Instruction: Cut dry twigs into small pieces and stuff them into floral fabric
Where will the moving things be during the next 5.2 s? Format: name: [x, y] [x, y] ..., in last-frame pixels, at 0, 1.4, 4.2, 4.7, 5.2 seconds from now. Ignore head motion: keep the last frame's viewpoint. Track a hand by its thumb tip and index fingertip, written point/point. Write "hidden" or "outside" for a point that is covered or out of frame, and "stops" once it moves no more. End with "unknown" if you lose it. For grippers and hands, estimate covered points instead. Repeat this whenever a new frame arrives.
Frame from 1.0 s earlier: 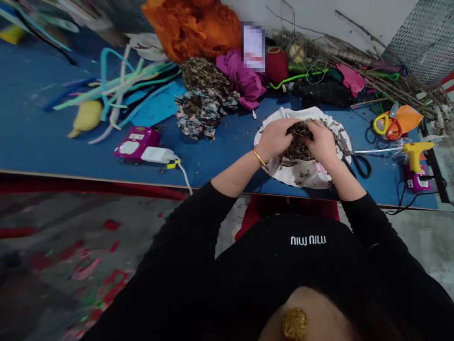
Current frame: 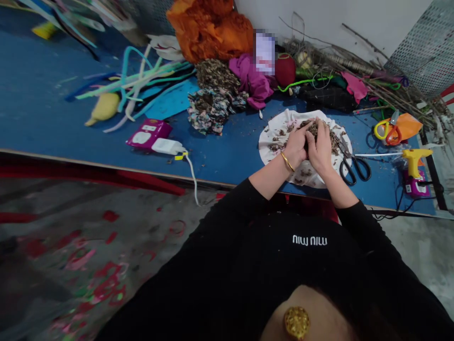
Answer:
black scissors: [350, 161] [350, 161] [350, 160] [363, 167] [335, 139]
left hand: [311, 117]/[318, 120] [303, 105]/[314, 126] [313, 122]/[304, 139] [310, 119]/[300, 137] [315, 123]/[304, 139]
right hand: [310, 133]/[314, 116] [320, 153]/[307, 140] [354, 171]/[357, 154] [358, 176]/[357, 163] [324, 142]/[328, 133]

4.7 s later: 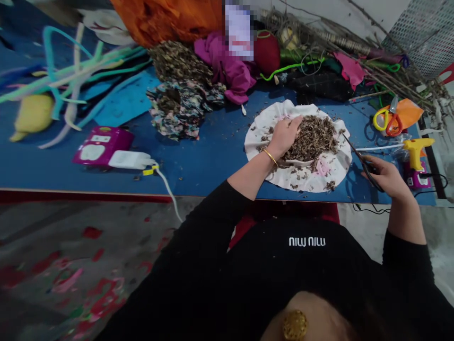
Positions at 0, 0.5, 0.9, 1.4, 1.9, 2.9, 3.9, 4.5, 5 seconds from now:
black scissors: [364, 162] [333, 135] [325, 141] [319, 144] [323, 143] [322, 144] [318, 144] stops
left hand: [303, 112]/[294, 134] [310, 117]/[299, 137] [309, 139]/[312, 128] [311, 141]/[307, 117] [308, 138]/[310, 130] [312, 140]/[311, 135] [311, 139]/[310, 122] [312, 143]/[315, 133] [314, 144]/[316, 134]
right hand: [360, 174]/[358, 159] [322, 140]/[325, 127] [321, 154]/[322, 137] [316, 157]/[316, 139] [323, 151]/[319, 140] [322, 152]/[318, 142] [320, 154]/[316, 143] stops

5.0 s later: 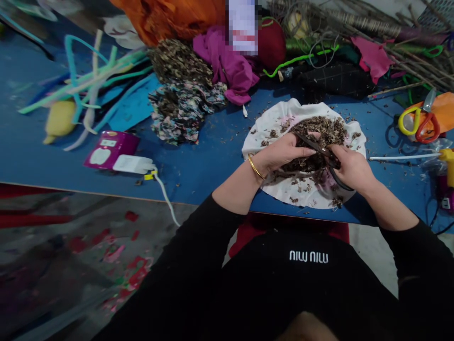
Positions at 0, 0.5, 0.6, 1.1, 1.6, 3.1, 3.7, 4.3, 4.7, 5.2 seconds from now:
left hand: [320, 154]/[325, 139] [311, 146]/[313, 111] [310, 144]/[308, 103] [313, 147]/[309, 104] unknown
right hand: [329, 164]/[325, 152] [326, 161]/[330, 143] [325, 163]/[331, 142] [321, 165]/[327, 145] [330, 161]/[329, 155] [331, 161]/[327, 154] [328, 161]/[326, 153] [323, 160]/[332, 142] [325, 162]/[329, 147] [329, 162]/[328, 147]

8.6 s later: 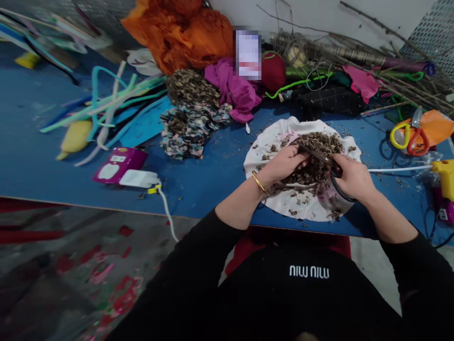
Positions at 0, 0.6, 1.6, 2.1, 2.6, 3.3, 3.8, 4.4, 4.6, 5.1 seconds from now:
right hand: [328, 171]/[327, 159] [328, 173]/[326, 162] [332, 175]/[327, 164] [331, 174]/[326, 164] [323, 171]/[328, 155] [327, 173]/[327, 161] [327, 174]/[327, 162] [326, 174]/[327, 165] [327, 173]/[328, 170] [325, 173]/[324, 166]

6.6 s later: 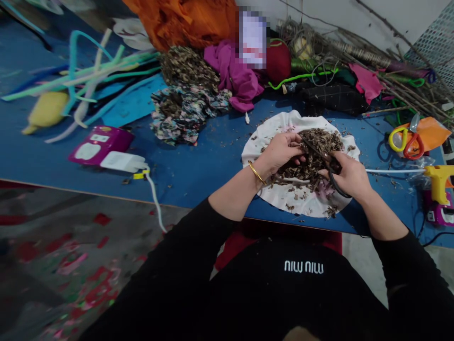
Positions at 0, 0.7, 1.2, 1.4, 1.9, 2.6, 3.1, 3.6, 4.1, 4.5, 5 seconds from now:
black scissors: [328, 161] [328, 160] [330, 160] [330, 161] [330, 162] [330, 160] [330, 158] [330, 160] [332, 165] [344, 155] [349, 154]
left hand: [306, 152]/[305, 147] [302, 146]/[303, 140] [308, 146]/[308, 137] [304, 145]/[306, 144] [304, 146]/[305, 143] [298, 132]/[299, 136] [293, 132]/[300, 133] [309, 144]/[304, 146] [290, 128]/[291, 132] [296, 136]/[298, 138] [299, 134]/[295, 136]
right hand: [320, 168]/[327, 157] [317, 169]/[328, 152] [319, 166]/[330, 152] [319, 166]/[329, 152] [321, 168]/[327, 158] [324, 165]/[329, 155] [323, 165]/[334, 148] [324, 168]/[332, 147] [329, 178]/[331, 157] [343, 172]/[328, 155] [344, 158]/[331, 149]

